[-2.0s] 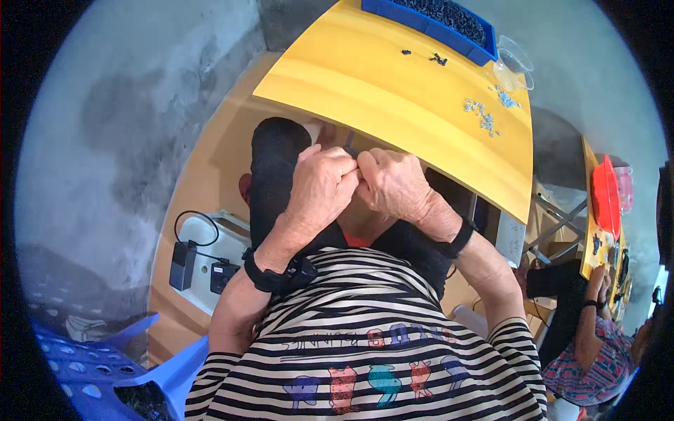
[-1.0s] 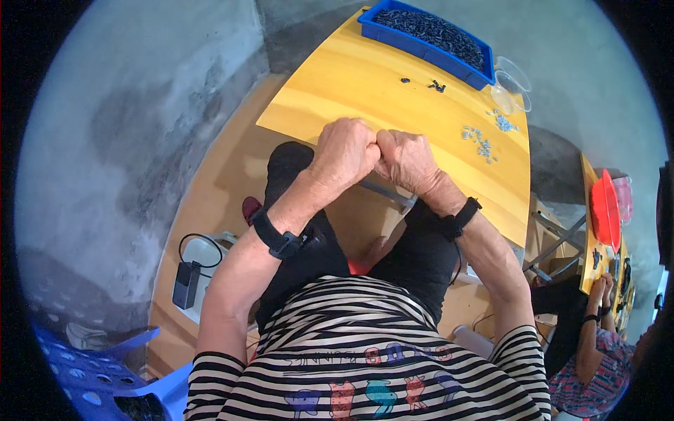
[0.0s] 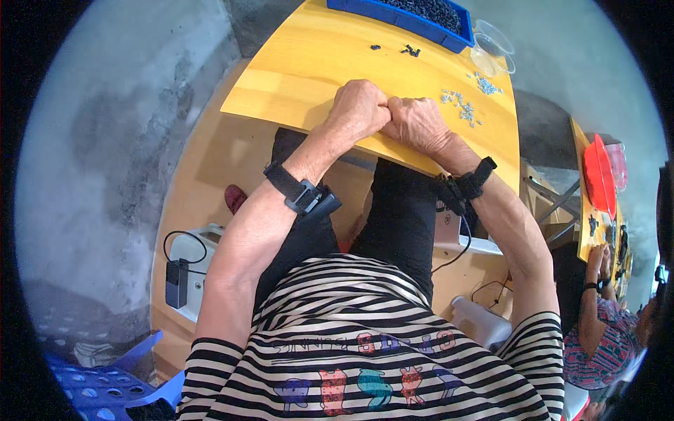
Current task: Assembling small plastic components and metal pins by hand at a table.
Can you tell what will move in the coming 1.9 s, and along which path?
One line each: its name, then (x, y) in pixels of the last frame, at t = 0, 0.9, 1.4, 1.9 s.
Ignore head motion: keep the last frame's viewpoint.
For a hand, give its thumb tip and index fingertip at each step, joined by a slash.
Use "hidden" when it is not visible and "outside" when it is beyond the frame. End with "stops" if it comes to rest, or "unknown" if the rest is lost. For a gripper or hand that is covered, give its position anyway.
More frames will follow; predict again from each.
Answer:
left hand: (382, 111)/(378, 112) (378, 117)/(370, 118) (377, 122)/(368, 124) (381, 115)/(372, 120)

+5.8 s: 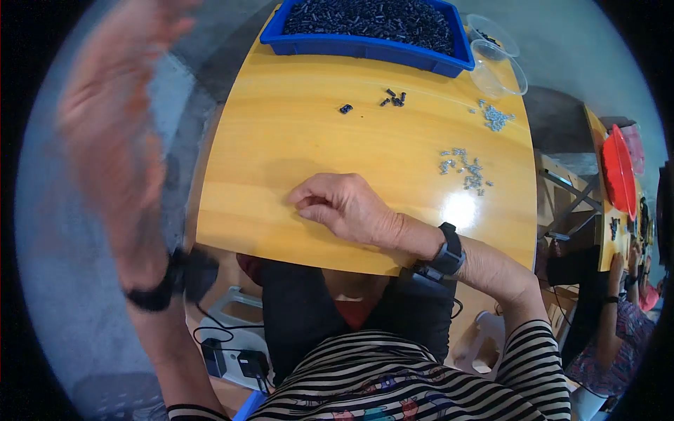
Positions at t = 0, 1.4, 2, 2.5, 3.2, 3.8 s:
left hand: (132, 49)/outside (332, 114)/(335, 104) (353, 92)/(353, 85) (397, 44)/(386, 23) (412, 37)/(414, 18) (384, 30)/(377, 9)
right hand: (305, 213)/(299, 203) (290, 212)/(285, 208) (284, 213)/(280, 210) stops

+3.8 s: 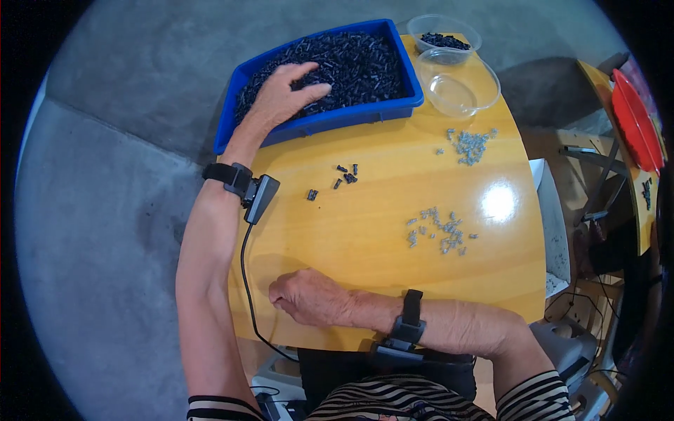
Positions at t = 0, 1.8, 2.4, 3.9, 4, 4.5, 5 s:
handful of black plastic parts: hidden (279, 74) (292, 145) (324, 166) stops
left hand: (325, 91)/(315, 66) (299, 60)/(296, 62) (311, 112)/(311, 114) (330, 193)/(326, 167) (310, 192)/(305, 169) (289, 184)/(289, 170) (253, 221)/(265, 198)
right hand: (283, 301)/(284, 300) (284, 302)/(284, 300) (285, 301)/(283, 299) (287, 316)/(284, 313) (288, 315)/(285, 312) (290, 312)/(287, 311) (291, 310)/(289, 307)

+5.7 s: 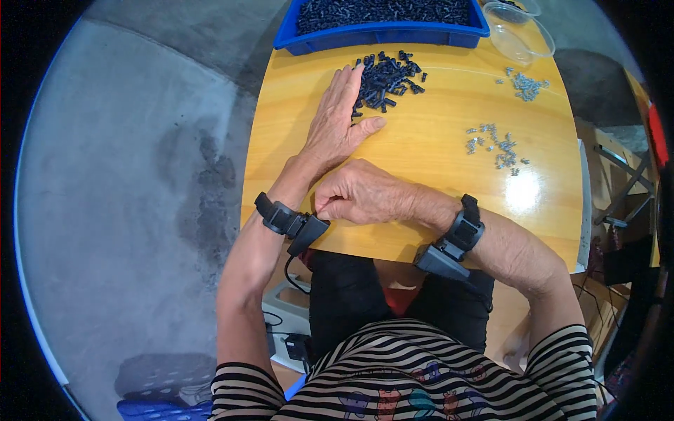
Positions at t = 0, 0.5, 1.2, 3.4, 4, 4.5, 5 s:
small black plastic sleeve: hidden hidden hidden hidden hidden (363, 238) (387, 305)
left hand: (384, 124)/(357, 68) (303, 130)/(303, 117) (330, 115)/(326, 112) (334, 193)/(334, 185) (334, 194)/(335, 183) (359, 245)/(363, 229) (381, 309)/(388, 299)
right hand: (325, 215)/(327, 212) (327, 215)/(327, 213) (327, 213)/(326, 209) (483, 161)/(481, 148) (480, 158)/(483, 155) (465, 206)/(467, 201) (451, 248)/(452, 246)

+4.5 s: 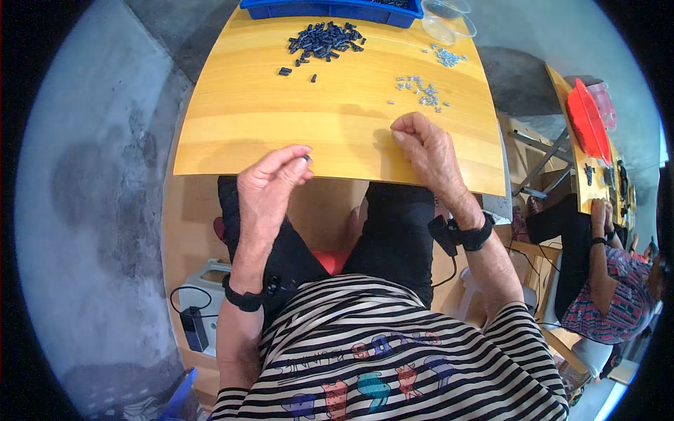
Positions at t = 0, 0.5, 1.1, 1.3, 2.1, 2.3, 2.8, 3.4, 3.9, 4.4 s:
small black plastic sleeve: (306, 158) (337, 221) (317, 258) (314, 275) (314, 275) (304, 271) (296, 265) (298, 264) (278, 250) (300, 240)
small metal pin: hidden hidden hidden hidden (330, 259) (318, 269) (313, 252) (308, 248) (307, 250) (313, 242)
left hand: (303, 163)/(306, 150) (331, 225)/(337, 214) (308, 263)/(317, 247) (308, 282)/(314, 263) (303, 285)/(308, 263) (292, 280)/(296, 258) (278, 274)/(287, 249) (276, 271)/(290, 243) (254, 251)/(269, 227) (270, 252)/(287, 227)
right hand: (399, 134)/(399, 131) (390, 168)/(389, 169) (409, 161)/(407, 156) (417, 169)/(414, 162) (349, 243)/(324, 251) (333, 255)/(309, 261) (321, 243)/(302, 245) (316, 241)/(302, 238) (317, 249)/(302, 238) (320, 243)/(311, 228)

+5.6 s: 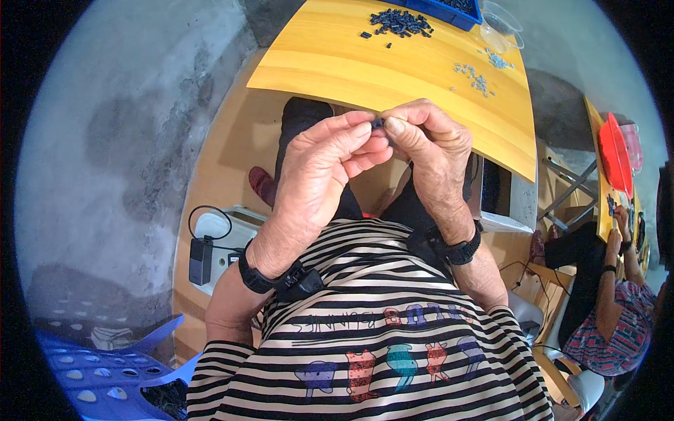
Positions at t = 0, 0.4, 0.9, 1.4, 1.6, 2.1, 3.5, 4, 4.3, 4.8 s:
small black plastic sleeve: (377, 123) (381, 123) (382, 125) (381, 126) (381, 126) (382, 123) (390, 136) (391, 140) (391, 142) (392, 136)
left hand: (352, 129)/(369, 117) (356, 128)/(371, 118) (360, 127)/(373, 119) (359, 129)/(371, 120) (358, 128)/(371, 121) (361, 128)/(370, 116) (373, 137)/(387, 131) (380, 143)/(385, 132) (383, 148)/(386, 135) (385, 142)/(388, 131)
right hand: (387, 124)/(385, 118) (395, 115)/(389, 113) (395, 118)/(389, 114) (393, 117)/(386, 117) (391, 121)/(388, 119) (399, 119)/(394, 116) (391, 129)/(390, 123) (401, 126)/(388, 123) (397, 130)/(386, 122) (408, 127)/(389, 117)

